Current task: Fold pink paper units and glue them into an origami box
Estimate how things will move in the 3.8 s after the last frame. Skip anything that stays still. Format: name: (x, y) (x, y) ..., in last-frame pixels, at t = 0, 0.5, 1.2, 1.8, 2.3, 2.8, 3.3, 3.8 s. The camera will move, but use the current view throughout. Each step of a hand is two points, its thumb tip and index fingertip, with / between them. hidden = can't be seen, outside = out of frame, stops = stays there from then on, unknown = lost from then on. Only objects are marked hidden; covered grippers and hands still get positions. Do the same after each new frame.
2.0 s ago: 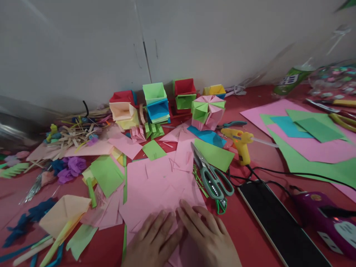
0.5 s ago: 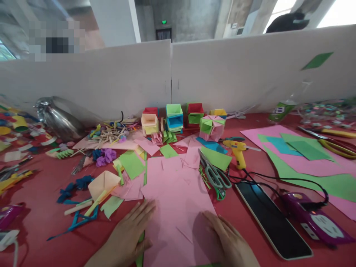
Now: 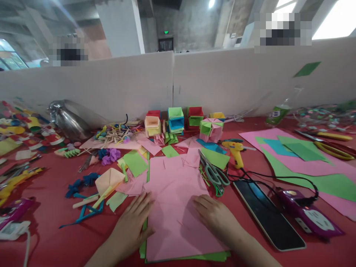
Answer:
pink paper sheet: (174, 194) (173, 142) (164, 158) (176, 170) (173, 185) (175, 189) (175, 182) (175, 183)
left hand: (155, 227)/(157, 199) (179, 174)/(173, 163) (165, 172)/(172, 173) (158, 164)/(156, 175) (158, 194)/(163, 181) (162, 214)/(166, 199) (158, 190)/(156, 174) (173, 219)/(175, 190)
right hand: (197, 207)/(191, 208) (195, 160)/(189, 166) (177, 181)/(173, 170) (188, 170)/(190, 176) (199, 187)/(186, 182) (194, 200)/(183, 196) (193, 188)/(197, 195) (192, 187)/(191, 181)

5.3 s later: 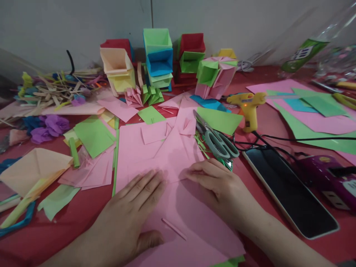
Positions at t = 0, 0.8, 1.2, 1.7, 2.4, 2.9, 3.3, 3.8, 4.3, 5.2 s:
pink paper sheet: (166, 163) (163, 167) (170, 162) (163, 163) (159, 168) (159, 165) (159, 168) (158, 172) (162, 167) hidden
green and black utility knife: (221, 159) (221, 159) (221, 159) (221, 159) (224, 149) (302, 169) (220, 176) (211, 176) (220, 191) (218, 193)
gray-green scissors: (214, 136) (214, 136) (214, 136) (212, 130) (220, 127) stops
left hand: (163, 235)/(168, 183) (141, 256)/(141, 190) (168, 245)/(174, 180) (164, 217)/(171, 175) (154, 196)/(166, 186) (161, 207)/(161, 164) (164, 204)/(162, 167) (163, 233)/(168, 168) (161, 200)/(171, 172) unknown
right hand: (199, 177)/(181, 177) (207, 197)/(189, 181) (230, 155)/(218, 146) (218, 137)/(219, 128) (225, 154)/(228, 135) (295, 181)/(275, 182) (232, 175)/(220, 159) (220, 179)/(213, 167) (222, 189)/(210, 177) (225, 191)/(210, 180)

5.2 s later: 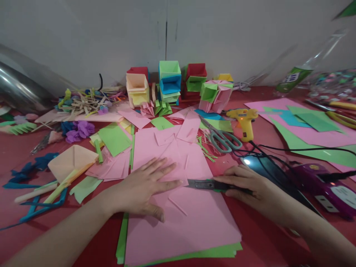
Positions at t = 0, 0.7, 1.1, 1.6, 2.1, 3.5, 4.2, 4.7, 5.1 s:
green and black utility knife: (217, 185) (215, 191) (217, 191) (213, 191) (204, 198) (183, 200) (184, 200) (179, 200) (174, 201)
right hand: (224, 189)/(212, 180) (222, 195)/(209, 184) (223, 194)/(210, 180) (220, 196)/(207, 184) (212, 206)/(200, 192) (193, 204)/(183, 194) (192, 206)/(183, 196) (188, 204)/(178, 194) (184, 205)/(173, 195)

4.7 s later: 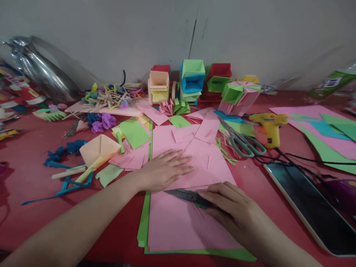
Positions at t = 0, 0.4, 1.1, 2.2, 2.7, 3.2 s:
pink paper sheet: (191, 166) (190, 166) (187, 166) (193, 158) (202, 139) (193, 153)
green and black utility knife: (198, 199) (194, 200) (231, 137) (256, 154) stops
right hand: (208, 205)/(198, 194) (204, 205)/(192, 194) (236, 141)/(230, 138) (203, 169)/(199, 162) (230, 142)/(225, 147) (213, 150)/(226, 170)

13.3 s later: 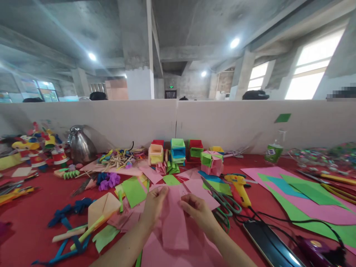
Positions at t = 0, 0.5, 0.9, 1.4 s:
pink paper sheet: (175, 217) (177, 225) (177, 217) (184, 196)
right hand: (180, 200)/(184, 208) (186, 194)/(190, 208) (185, 195)/(188, 206) (188, 194)/(191, 202)

